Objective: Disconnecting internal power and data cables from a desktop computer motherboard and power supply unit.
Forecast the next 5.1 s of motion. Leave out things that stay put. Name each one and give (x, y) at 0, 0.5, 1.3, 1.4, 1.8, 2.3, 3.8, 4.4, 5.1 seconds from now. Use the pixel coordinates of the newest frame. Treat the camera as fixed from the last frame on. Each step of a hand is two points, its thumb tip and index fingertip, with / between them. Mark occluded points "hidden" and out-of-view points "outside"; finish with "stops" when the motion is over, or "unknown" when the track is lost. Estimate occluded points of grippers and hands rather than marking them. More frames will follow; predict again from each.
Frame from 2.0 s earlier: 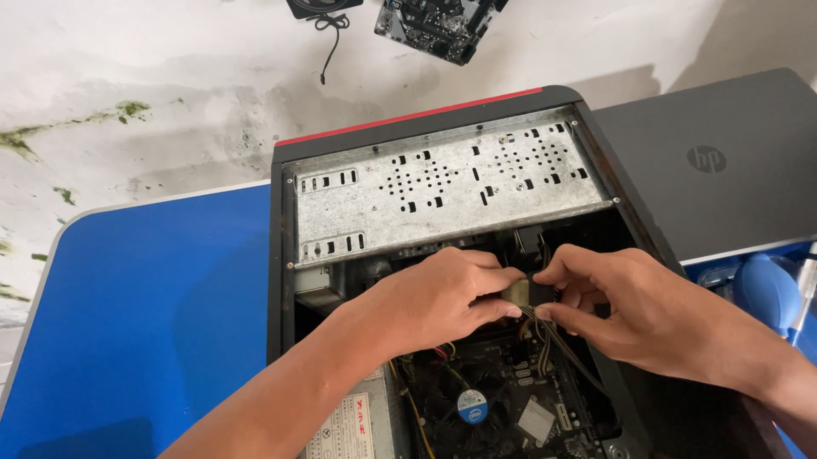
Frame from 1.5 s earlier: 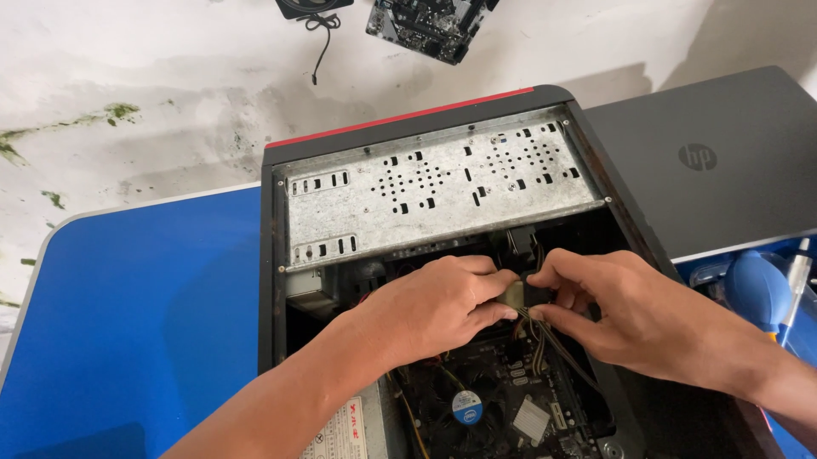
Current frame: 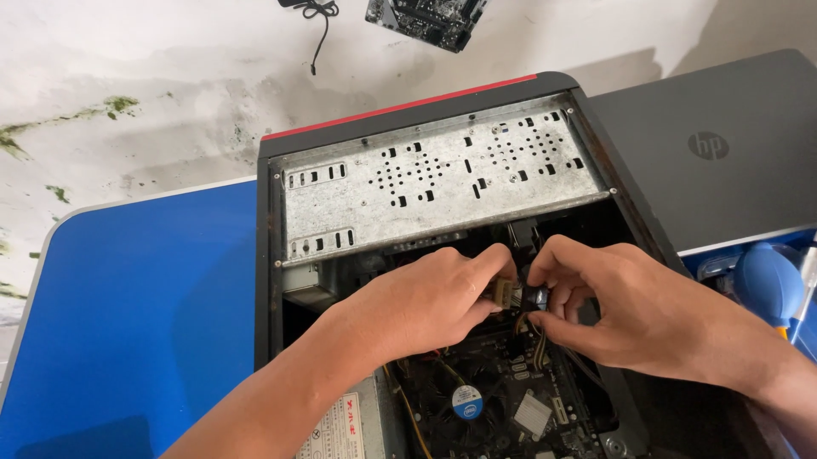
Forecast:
left hand: (492, 311)/(496, 286) (491, 309)/(489, 299) (504, 316)/(496, 300) (506, 315)/(499, 299) (510, 313)/(497, 292) (504, 311)/(506, 287) (504, 312)/(499, 299) (490, 305)/(498, 286) (499, 303)/(516, 285)
right hand: (536, 323)/(535, 300) (524, 307)/(514, 305) (528, 297)/(522, 320) (532, 295)/(527, 323) (535, 296)/(525, 323) (536, 298)/(526, 324) (533, 304)/(532, 325) (538, 324)/(526, 291) (539, 310)/(525, 291)

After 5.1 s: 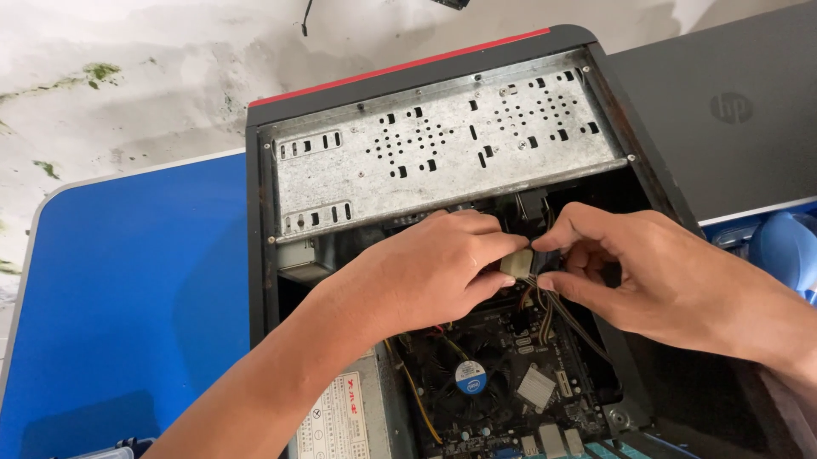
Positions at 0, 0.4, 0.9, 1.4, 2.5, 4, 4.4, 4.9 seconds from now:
yellowish Molex power connector: (517, 264) (520, 265) (522, 273) (522, 278) (522, 266) (522, 247) stops
black Molex connector with wires: (545, 263) (547, 266) (545, 276) (545, 281) (543, 267) (541, 248) stops
left hand: (507, 279)/(525, 259) (507, 281)/(529, 251) (512, 290)/(532, 263) (521, 318)/(530, 268) (522, 277)/(524, 252) (523, 266)/(522, 227) (519, 267)/(525, 232) (517, 265)/(526, 234)
right hand: (550, 286)/(534, 266) (548, 290)/(546, 270) (542, 298)/(559, 270) (542, 298)/(568, 268) (541, 264)/(552, 304) (539, 247)/(559, 293) (540, 252)/(541, 292) (541, 249)/(548, 290)

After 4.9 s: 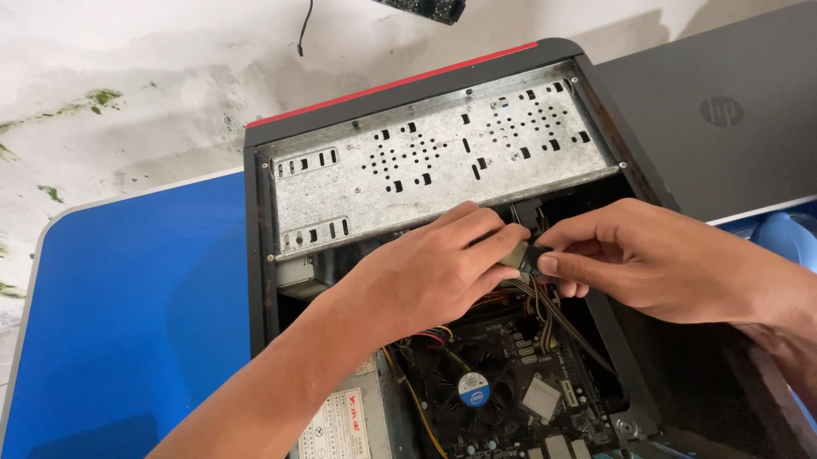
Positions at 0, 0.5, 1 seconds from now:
left hand: (512, 276)/(520, 244) (516, 277)/(522, 246) (524, 268)/(531, 230)

